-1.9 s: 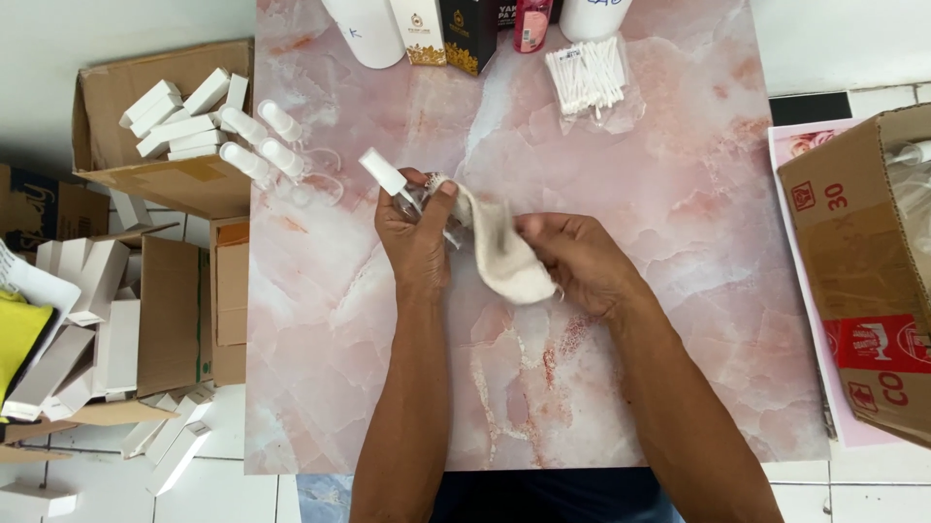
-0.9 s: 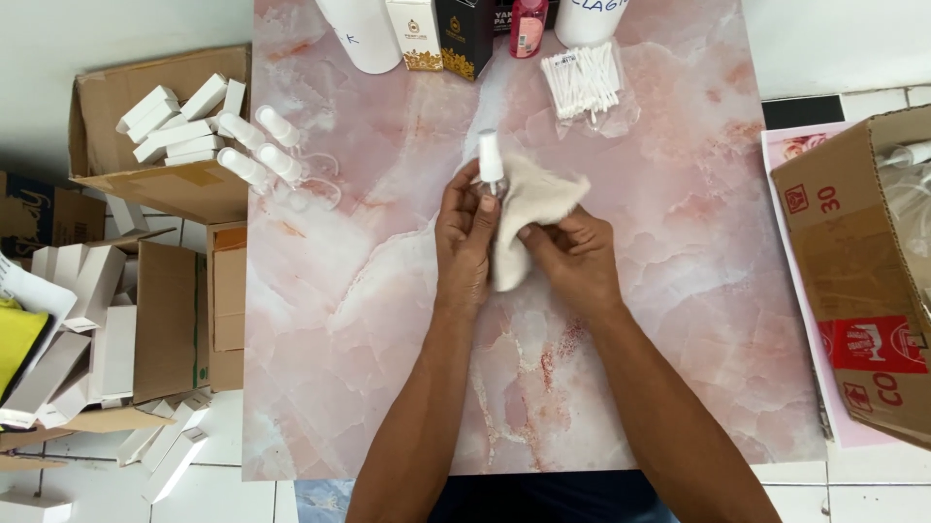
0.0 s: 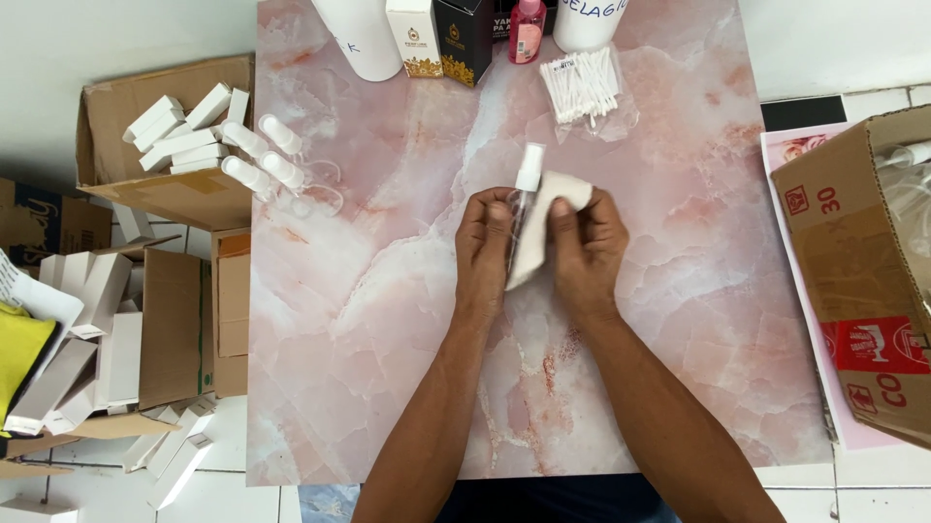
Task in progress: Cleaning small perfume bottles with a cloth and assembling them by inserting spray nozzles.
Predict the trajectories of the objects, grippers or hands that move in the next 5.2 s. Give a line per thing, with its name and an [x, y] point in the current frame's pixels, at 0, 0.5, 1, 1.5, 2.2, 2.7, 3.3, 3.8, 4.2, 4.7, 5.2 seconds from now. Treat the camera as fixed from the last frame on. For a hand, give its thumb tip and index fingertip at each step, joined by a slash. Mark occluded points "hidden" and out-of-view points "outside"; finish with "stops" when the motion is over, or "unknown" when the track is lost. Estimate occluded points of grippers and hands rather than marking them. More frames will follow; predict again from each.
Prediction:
small clear spray bottle with white cap: [521, 206] [518, 206] [519, 212] [512, 212] [502, 213] [490, 214] [526, 245] [517, 264] [500, 217] [500, 206] [538, 223]
off-white cleaning cloth: [544, 218] [546, 215] [535, 228] [526, 227] [534, 226] [534, 247] [557, 215] [552, 235] [521, 228] [531, 233] [570, 213]
left hand: [498, 200]/[517, 197] [491, 202]/[514, 187] [499, 202]/[516, 210] [483, 199]/[519, 212] [508, 218]/[516, 191] [463, 206]/[504, 189] [505, 218]/[523, 214] [523, 233]/[542, 246] [465, 197]/[500, 212] [498, 202]/[506, 174] [546, 240]/[533, 206]
right hand: [558, 198]/[555, 198] [550, 215]/[549, 191] [545, 215]/[517, 243] [530, 218]/[498, 231] [552, 220]/[522, 226] [543, 203]/[520, 255] [579, 198]/[545, 218] [561, 223]/[538, 248] [505, 230]/[496, 233] [537, 211]/[527, 208] [555, 206]/[554, 199]

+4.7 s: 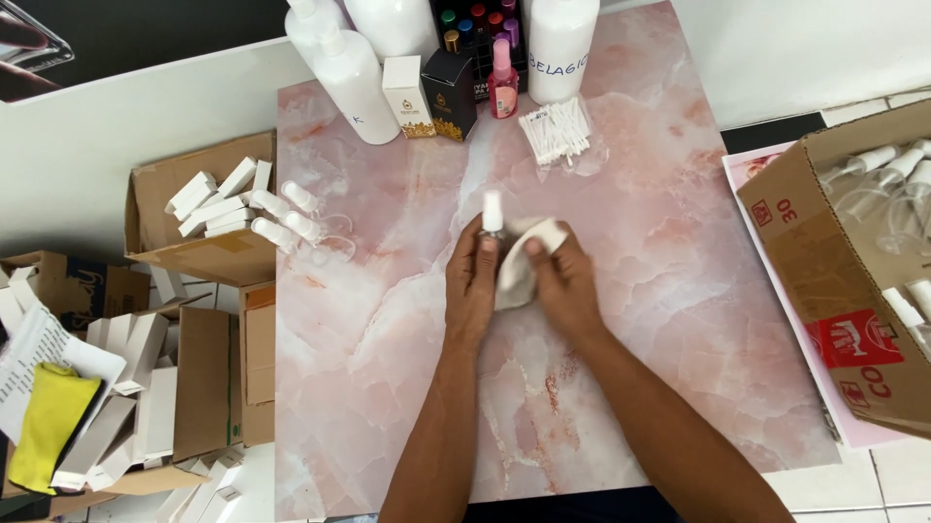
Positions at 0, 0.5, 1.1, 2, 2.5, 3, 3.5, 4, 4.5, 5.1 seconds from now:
small clear spray bottle with white cap: [492, 240] [529, 252] [510, 245] [510, 250] [494, 230] [478, 234] stops
off-white cleaning cloth: [522, 261] [557, 241] [565, 232] [562, 226] [553, 240] [546, 244] [537, 266] [512, 259] [506, 265] [509, 256]
left hand: [489, 236]/[495, 212] [538, 267]/[522, 238] [491, 239]/[512, 227] [520, 250]/[513, 228] [480, 235]/[454, 215] [462, 222]/[431, 209] [456, 220]/[445, 221] [460, 219]/[461, 227] stops
right hand: [525, 242]/[517, 240] [542, 236]/[541, 230] [575, 216]/[572, 205] [582, 209]/[569, 199] [559, 214]/[551, 223] [590, 220]/[564, 210] [559, 220]/[552, 229] [536, 248]/[515, 217] [523, 257]/[506, 252] [511, 248]/[510, 239]

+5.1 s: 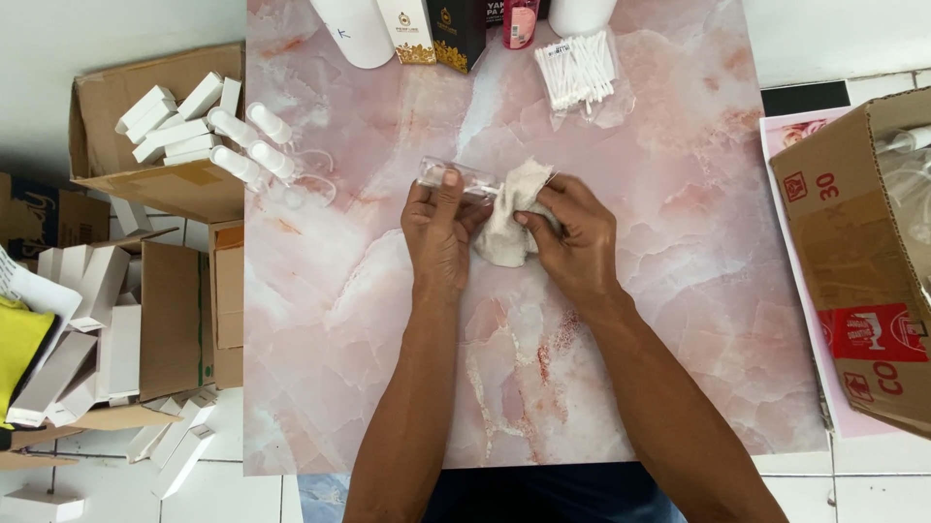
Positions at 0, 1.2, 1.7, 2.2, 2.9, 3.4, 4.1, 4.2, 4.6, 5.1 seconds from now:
small clear spray bottle with white cap: [474, 185] [472, 192] [486, 196] [517, 217] [548, 203] [554, 207] [556, 210] [560, 210] [531, 212] [536, 208]
off-white cleaning cloth: [514, 215] [506, 242] [507, 234] [538, 204] [587, 183] [580, 182] [575, 178] [582, 175] [544, 189] [545, 185]
left hand: [457, 169]/[452, 171] [449, 173]/[464, 169] [489, 179]/[486, 167] [509, 193]/[518, 169] [541, 222]/[511, 167] [548, 232]/[524, 173] [552, 236]/[537, 210] [552, 237]/[543, 216] [519, 210]/[518, 203] [527, 220]/[521, 207]
right hand: [516, 206]/[517, 195] [515, 239]/[517, 219] [515, 222]/[511, 227] [554, 182]/[544, 194] [567, 192]/[563, 166] [558, 198]/[548, 200] [584, 174]/[596, 148] [595, 172]/[598, 156] [523, 204]/[586, 135] [520, 216]/[586, 125]

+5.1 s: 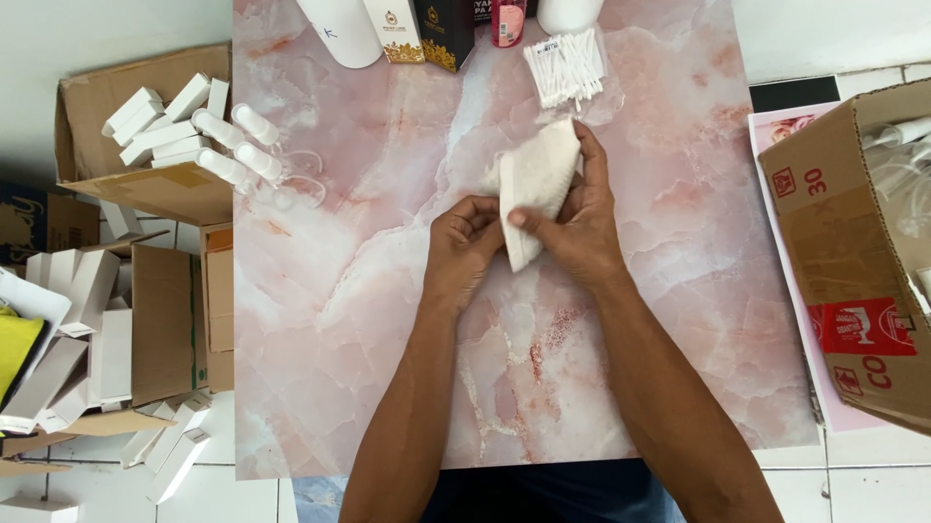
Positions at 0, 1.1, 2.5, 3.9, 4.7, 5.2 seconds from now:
off-white cleaning cloth: [535, 183] [548, 173] [531, 186] [533, 183] [568, 163] [566, 167]
left hand: [518, 218]/[512, 205] [504, 209]/[507, 202] [507, 215]/[523, 222] [506, 211]/[513, 206] [499, 205]/[511, 202] [507, 212]/[488, 188]
right hand: [510, 214]/[575, 122] [536, 180]/[570, 134] [511, 211]/[556, 129] [509, 222]/[551, 129] [565, 158]/[571, 164] [578, 149]/[556, 179]

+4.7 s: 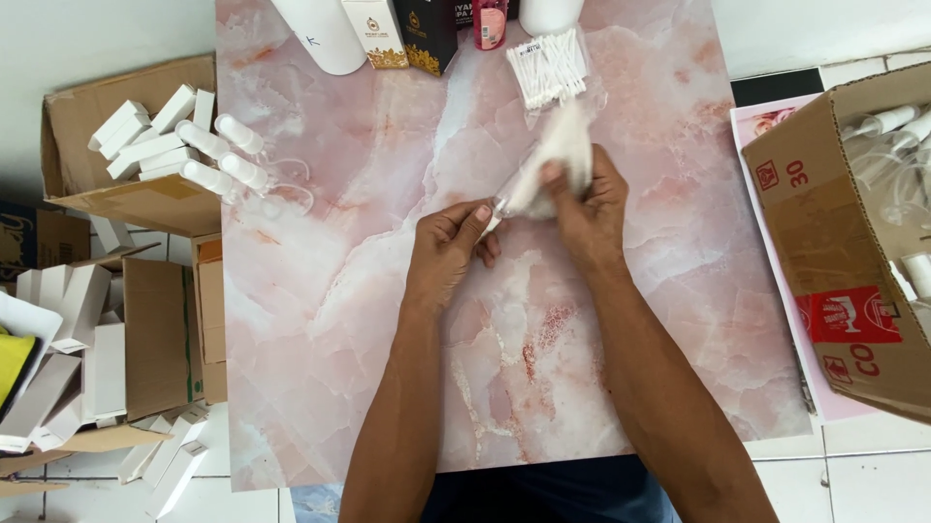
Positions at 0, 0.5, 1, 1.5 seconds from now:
small clear spray bottle with white cap: [515, 195] [501, 203] [474, 193] [456, 190]
off-white cleaning cloth: [554, 163] [553, 167] [513, 198] [529, 169]
left hand: [488, 207]/[500, 204] [496, 214]/[476, 190] [465, 192]/[475, 172] [466, 196]/[458, 171]
right hand: [551, 158]/[557, 164] [563, 149]/[543, 179] [529, 185]/[516, 233] [516, 178]/[522, 183]

